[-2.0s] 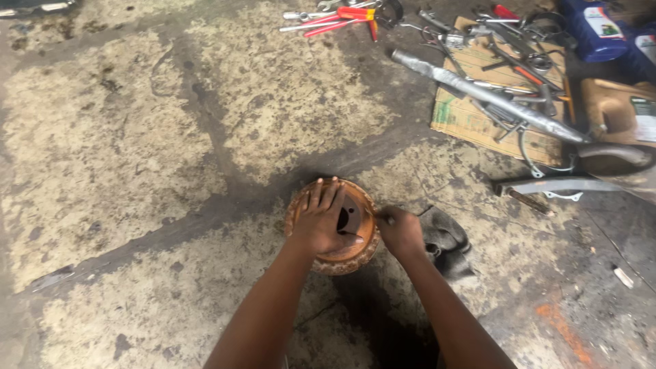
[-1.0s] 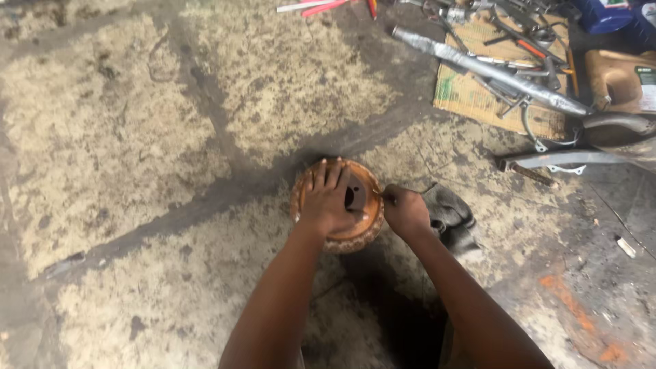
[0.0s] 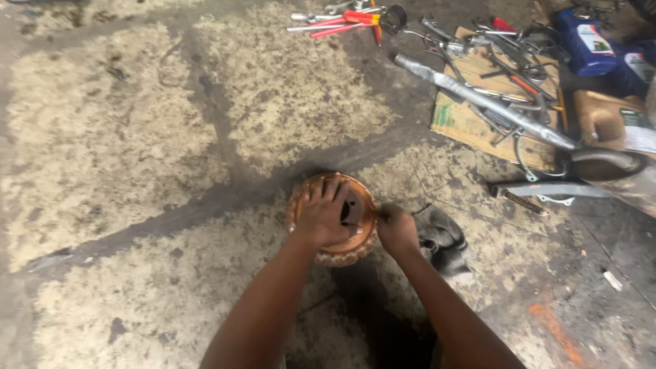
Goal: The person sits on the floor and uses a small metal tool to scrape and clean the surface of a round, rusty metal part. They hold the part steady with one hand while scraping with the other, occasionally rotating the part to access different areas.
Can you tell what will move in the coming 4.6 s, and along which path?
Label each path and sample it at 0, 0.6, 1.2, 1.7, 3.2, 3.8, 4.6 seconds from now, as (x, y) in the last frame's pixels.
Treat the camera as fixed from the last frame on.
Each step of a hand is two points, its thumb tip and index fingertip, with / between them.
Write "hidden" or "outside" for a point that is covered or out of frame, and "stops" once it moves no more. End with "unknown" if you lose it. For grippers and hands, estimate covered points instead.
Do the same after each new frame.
thin metal scraping tool: (402, 214) (399, 213) (390, 210) (377, 199) (395, 210) (396, 209) (398, 214)
left hand: (355, 233)/(345, 182) (360, 227)/(345, 178) (350, 225)/(346, 179) (354, 216)/(344, 180) (361, 233)/(346, 179) stops
right hand: (377, 215)/(379, 210) (377, 216)/(376, 211) (379, 212)/(373, 206) (375, 198)/(375, 195) (373, 209)/(370, 204) (372, 205)/(369, 201) (377, 215)/(372, 211)

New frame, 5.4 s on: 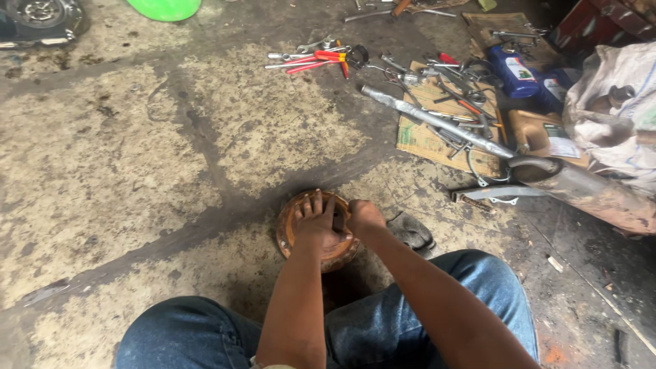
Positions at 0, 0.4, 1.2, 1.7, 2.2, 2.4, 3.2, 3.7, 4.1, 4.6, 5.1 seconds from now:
thin metal scraping tool: (357, 212) (360, 213) (362, 210) (367, 214) (375, 220) (377, 218) stops

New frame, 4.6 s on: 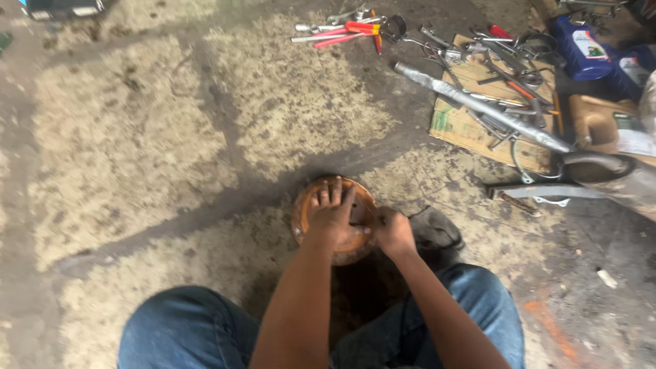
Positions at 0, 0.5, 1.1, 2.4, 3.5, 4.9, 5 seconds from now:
right hand: (372, 220)/(372, 213) (379, 213)/(376, 207) (379, 218)/(377, 210) (380, 214)/(376, 208) (379, 213)/(373, 210) (378, 208)/(375, 203) (376, 208)/(373, 205)

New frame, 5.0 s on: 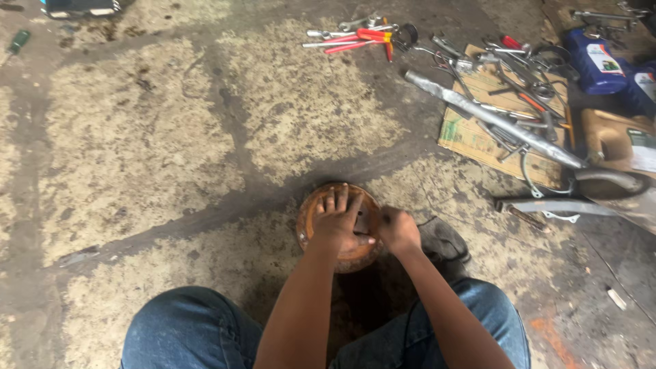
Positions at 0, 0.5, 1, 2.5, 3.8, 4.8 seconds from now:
right hand: (379, 216)/(376, 213) (380, 218)/(377, 211) (378, 215)/(373, 209) (381, 219)/(377, 216) (380, 233)/(383, 227) (382, 226)/(379, 221)

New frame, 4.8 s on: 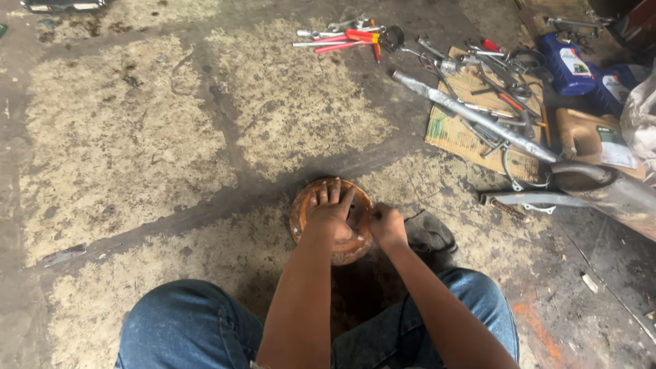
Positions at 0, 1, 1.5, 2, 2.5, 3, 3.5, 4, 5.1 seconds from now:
thin metal scraping tool: (396, 216) (393, 223) (392, 222) (392, 219) (393, 224) (393, 221) (387, 208) (395, 219) (375, 200)
right hand: (375, 218)/(372, 214) (367, 224)/(366, 221) (372, 229)/(368, 225) (366, 222)/(370, 221) (367, 227)/(367, 222) (372, 217)/(368, 214) (374, 206)/(369, 202) (375, 217)/(369, 210) (366, 204)/(365, 203)

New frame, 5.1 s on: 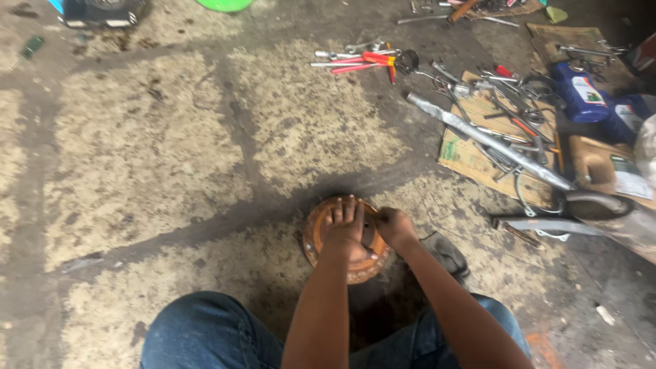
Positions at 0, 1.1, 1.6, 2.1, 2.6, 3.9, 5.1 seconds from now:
thin metal scraping tool: (390, 219) (405, 237) (401, 228) (409, 243) (406, 246) (394, 227) (396, 225)
right hand: (380, 222)/(379, 222) (387, 233)/(381, 226) (384, 226)/(379, 222) (387, 247)/(381, 242) (381, 238)/(378, 237) (385, 227)/(378, 224) (381, 227)/(375, 220)

